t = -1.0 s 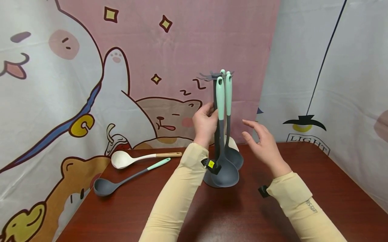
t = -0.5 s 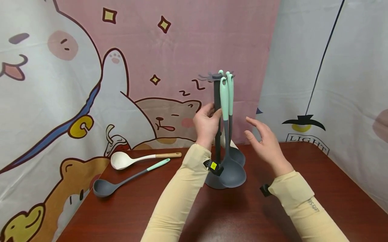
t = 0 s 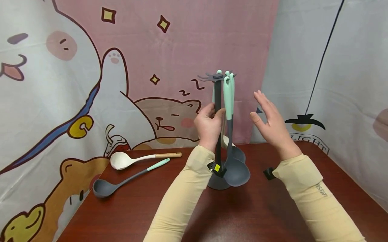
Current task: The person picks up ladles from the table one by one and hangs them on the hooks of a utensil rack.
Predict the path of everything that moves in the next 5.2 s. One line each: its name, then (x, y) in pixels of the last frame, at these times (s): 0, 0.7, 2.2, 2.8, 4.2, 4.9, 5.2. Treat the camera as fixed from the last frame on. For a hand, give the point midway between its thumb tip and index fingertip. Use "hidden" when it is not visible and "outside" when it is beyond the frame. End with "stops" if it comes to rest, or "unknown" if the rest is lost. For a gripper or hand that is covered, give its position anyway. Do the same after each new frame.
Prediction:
left hand: (225, 106) (226, 107) (221, 112) (216, 117) (206, 136) (203, 141) (201, 143)
right hand: (254, 102) (249, 70) (233, 72) stops

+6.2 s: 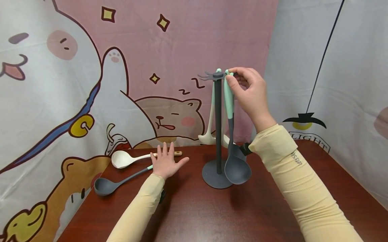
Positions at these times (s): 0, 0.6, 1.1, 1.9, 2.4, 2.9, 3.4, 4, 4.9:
small grey ladle with mint handle: (132, 176) (132, 176) (132, 176) (132, 176) (132, 176) (132, 176) (132, 176) (133, 176) (144, 170)

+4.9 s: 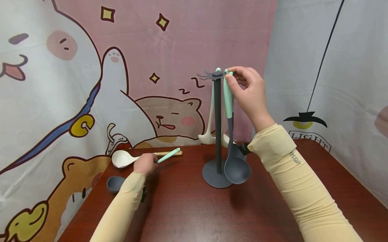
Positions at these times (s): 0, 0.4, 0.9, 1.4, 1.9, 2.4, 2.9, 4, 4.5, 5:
small grey ladle with mint handle: (144, 169) (150, 166) (156, 161) (162, 157) (166, 153) (173, 148) (176, 139) (182, 125) (185, 119) (191, 115)
left hand: (158, 166) (163, 162) (167, 156) (171, 152) (175, 148) (180, 143) (181, 133) (186, 117) (190, 111) (195, 108)

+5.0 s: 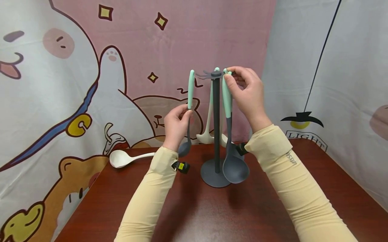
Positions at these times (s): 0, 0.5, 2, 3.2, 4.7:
small grey ladle with mint handle: (189, 115) (192, 113) (205, 116) stops
left hand: (194, 108) (196, 107) (203, 112) (194, 128) (178, 142)

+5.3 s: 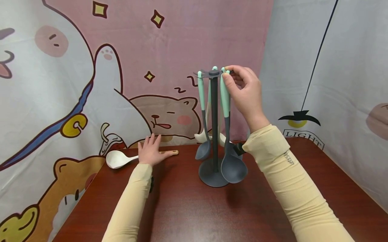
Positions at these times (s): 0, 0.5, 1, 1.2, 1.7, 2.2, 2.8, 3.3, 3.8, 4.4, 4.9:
white ladle with wooden handle: (138, 157) (138, 157) (138, 157) (138, 157) (138, 157) (142, 156) (142, 156) (142, 159) (143, 157) (148, 151) (155, 147)

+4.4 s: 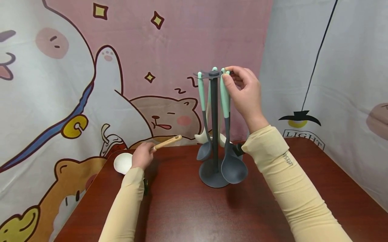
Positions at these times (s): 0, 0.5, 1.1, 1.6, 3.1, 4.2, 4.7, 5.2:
white ladle with wooden handle: (149, 151) (155, 147) (163, 142) (168, 141) (175, 126) (183, 123) (186, 123) (189, 122)
left hand: (156, 149) (163, 145) (169, 139) (172, 136) (178, 119) (187, 117) (190, 118) (193, 117)

